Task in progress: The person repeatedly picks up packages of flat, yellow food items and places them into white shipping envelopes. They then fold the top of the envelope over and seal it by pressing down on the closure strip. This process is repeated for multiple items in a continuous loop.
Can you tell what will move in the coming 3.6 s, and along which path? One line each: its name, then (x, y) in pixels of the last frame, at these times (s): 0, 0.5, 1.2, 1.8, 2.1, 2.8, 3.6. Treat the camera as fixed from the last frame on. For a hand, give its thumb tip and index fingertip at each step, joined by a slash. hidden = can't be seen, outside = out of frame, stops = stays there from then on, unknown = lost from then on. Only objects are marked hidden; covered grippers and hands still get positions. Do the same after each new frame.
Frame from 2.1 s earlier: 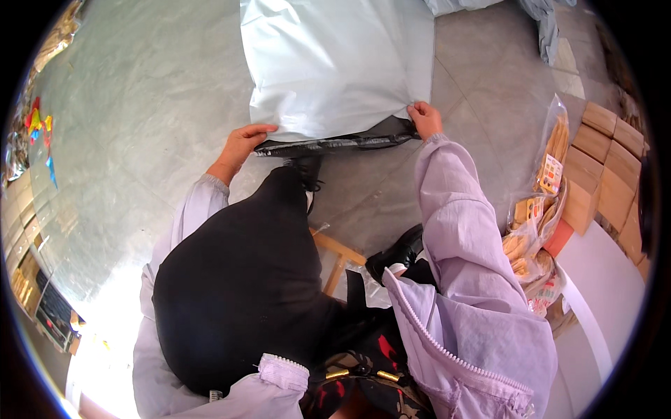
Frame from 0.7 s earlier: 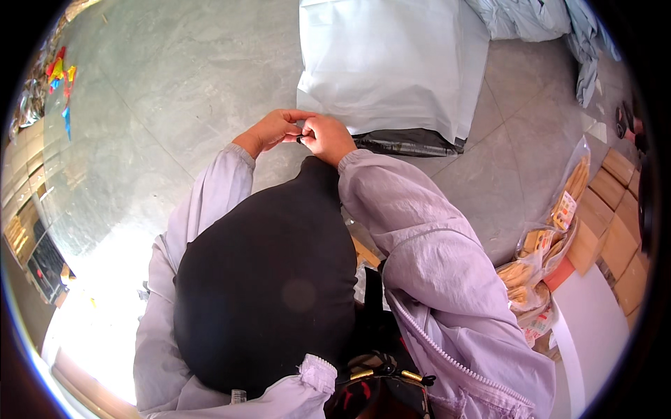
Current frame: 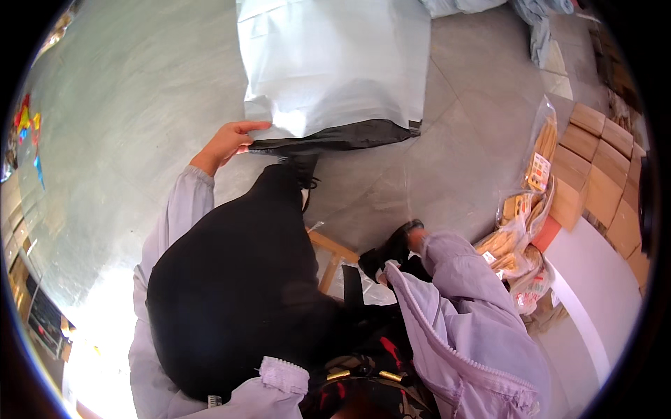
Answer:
white shipping envelope: (325, 65) (319, 61) (319, 60) (319, 45) (324, 33) (312, 22) (309, 20)
left hand: (251, 143)/(268, 127) (256, 138)/(267, 120) (242, 143)/(263, 122) (236, 130)/(256, 117) (231, 121)/(247, 105) (236, 110)/(248, 95) (274, 94)/(278, 83)
right hand: (407, 242)/(409, 242) (300, 118)/(284, 114) (409, 122)/(380, 120) (405, 107)/(407, 110) (417, 92)/(417, 93) (402, 63)/(404, 71) (404, 54)/(409, 56)

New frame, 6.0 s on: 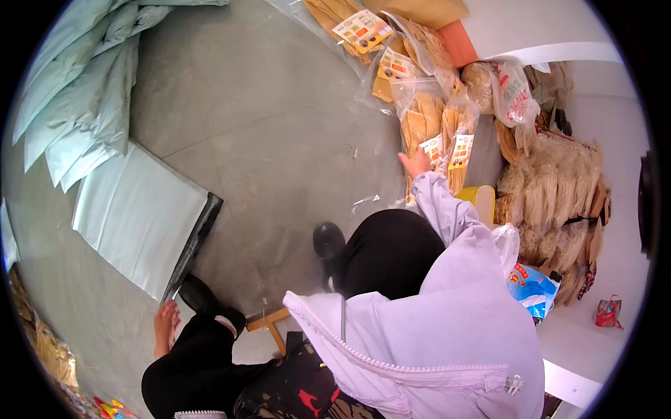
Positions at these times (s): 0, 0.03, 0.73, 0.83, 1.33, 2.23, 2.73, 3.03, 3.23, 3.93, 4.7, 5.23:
white shipping envelope: (145, 218) (145, 218) (145, 218) (145, 218) (145, 218) (145, 218) (145, 218) (138, 215) (121, 197) (107, 212) (128, 206) (139, 216)
clear package of yellow food: (423, 131) (423, 131) (429, 114) (428, 113) (276, 143) (182, 224) (201, 261) (178, 277) (174, 288) (165, 271) (171, 246) (189, 265)
left hand: (171, 303)/(172, 297) (173, 309)/(175, 303) (169, 319)/(169, 311) (169, 315)/(169, 308) (170, 299)/(171, 291) (179, 262)/(177, 255) (181, 261)/(179, 256) (164, 246)/(163, 245) (137, 239)/(140, 238) (126, 245)/(126, 237) (157, 283)/(152, 275) (174, 293)/(173, 285)
right hand: (403, 153)/(422, 143) (402, 148)/(423, 138) (406, 115)/(412, 108) (407, 113)/(410, 109) (307, 110)/(312, 81) (228, 216)/(220, 196) (242, 265)/(239, 236) (225, 298)/(219, 262) (224, 301)/(217, 269) (186, 257)/(179, 239) (176, 200)/(186, 179) (203, 210)/(210, 215)

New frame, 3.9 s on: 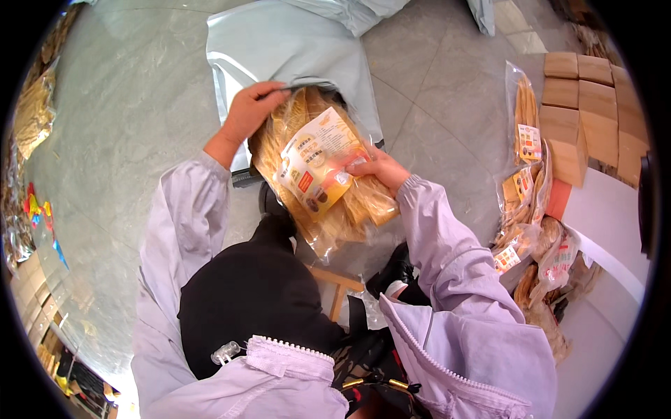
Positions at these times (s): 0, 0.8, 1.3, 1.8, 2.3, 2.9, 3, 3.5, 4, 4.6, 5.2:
white shipping envelope: (285, 50) (280, 66) (289, 84) (298, 92) (250, 130) (274, 89) (276, 99) (281, 101) (289, 105) (285, 122) (284, 128)
clear package of yellow food: (320, 162) (307, 140) (301, 171) (294, 173) hidden hidden hidden hidden hidden hidden hidden
left hand: (284, 97)/(285, 90) (232, 152)/(232, 140) (236, 174)/(240, 166) (233, 193)/(239, 185) (16, 178)/(26, 176) (197, 187)/(201, 186) (225, 190)/(228, 189) (251, 187)/(233, 170) (226, 190)/(227, 165) (239, 200)/(243, 184) (239, 202)/(244, 188)
right hand: (350, 172)/(340, 148) (352, 113)/(365, 107) (361, 144)/(358, 152) (389, 159)/(392, 173) (617, 117)/(607, 146) (387, 144)/(388, 156) (374, 153)/(375, 162) (306, 172)/(317, 148) (341, 145)/(345, 132) (361, 150)/(362, 149) (377, 165)/(378, 162)

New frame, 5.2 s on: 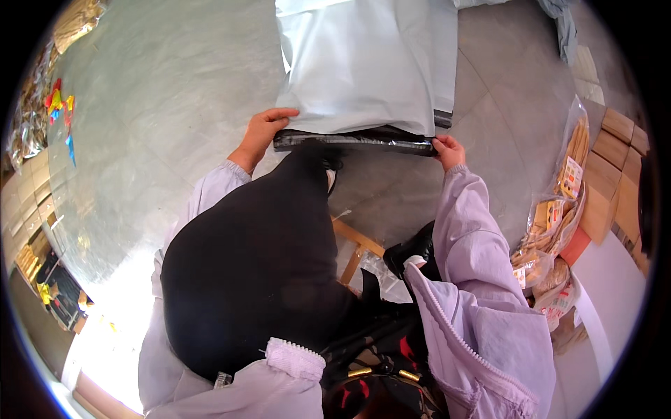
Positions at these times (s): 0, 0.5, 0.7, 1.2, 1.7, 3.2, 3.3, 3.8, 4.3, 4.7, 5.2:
right hand: (435, 134)/(437, 133) (282, 141)/(282, 136) (280, 139)/(280, 137) (279, 143)/(280, 137) (279, 136)/(280, 134) (279, 139)/(284, 138) (280, 140)/(284, 139) (412, 249)/(414, 245) (476, 252)/(478, 255) (393, 113)/(382, 107) (437, 137)/(410, 127)

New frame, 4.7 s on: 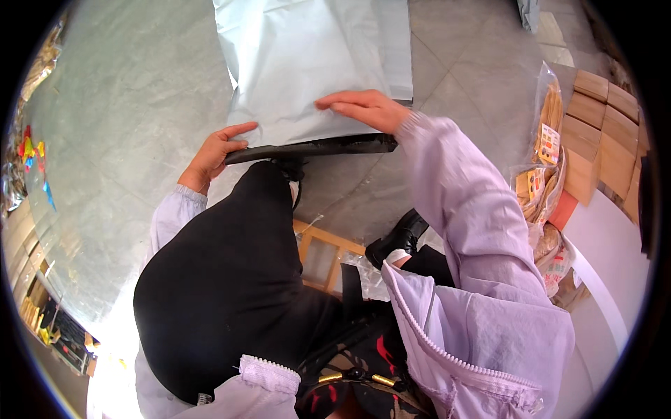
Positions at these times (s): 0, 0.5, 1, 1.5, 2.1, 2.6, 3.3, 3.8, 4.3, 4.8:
white shipping envelope: (306, 68) (308, 66) (304, 58) (309, 46) (301, 33) (297, 31) (297, 28) (241, 17) outside hidden
white shipping envelope: hidden hidden hidden hidden hidden hidden hidden outside outside (318, 38)
stack of white envelopes: (398, 54) (398, 54) (398, 54) (398, 54) (398, 54) (398, 54) (398, 54) (398, 54) (398, 54) (319, 38)
left hand: (247, 143)/(256, 125) (240, 142)/(251, 126) (229, 137)/(246, 125) (204, 114)/(231, 124) (208, 102)/(211, 95) (208, 88)/(207, 88) (249, 93)/(237, 75) (204, 113)/(231, 96) outside (253, 74)/(242, 75)
right hand: (350, 111)/(339, 107) (403, 127)/(373, 121) (405, 123)/(388, 115) (411, 88)/(405, 79) (404, 77)/(400, 71) (384, 64)/(387, 68) (360, 70)/(373, 60) outside unknown

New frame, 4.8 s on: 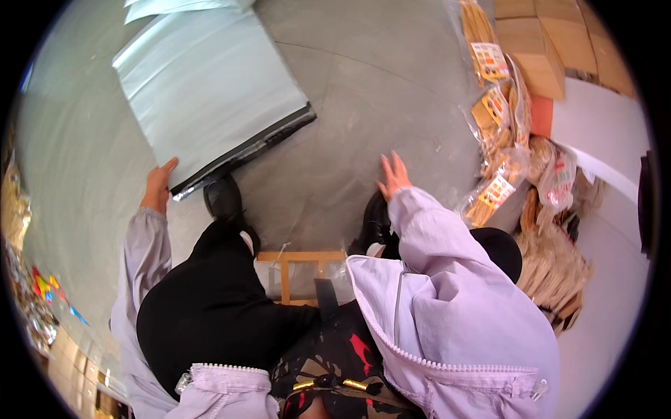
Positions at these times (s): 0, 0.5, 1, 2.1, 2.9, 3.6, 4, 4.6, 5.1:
white shipping envelope: (210, 94) (215, 93) (423, 85) (416, 82) (396, 78) (385, 57) (418, 52) (441, 57) (442, 61)
stack of white envelopes: (210, 94) (217, 94) (418, 82) (456, 100) (501, 127) stops
clear package of yellow food: (495, 191) (495, 191) (495, 191) (512, 181) (459, 131) (523, 171) (462, 168) (464, 168) (462, 145)
left hand: (174, 157)/(170, 159) (176, 141)/(181, 143) (220, 3)/(239, 8) (350, 90)/(335, 91) (372, 132)/(377, 122) (370, 114)/(366, 110) (378, 68)/(374, 65) (415, 74)/(410, 73) (394, 94)/(406, 81)
right hand: (377, 182)/(386, 158) (398, 206)/(397, 194) (484, 176)/(480, 157) (482, 175)/(492, 180) (465, 139)/(467, 140) (493, 200)/(485, 191) (437, 197)/(435, 181) (434, 176)/(414, 166) (443, 149)/(428, 140)

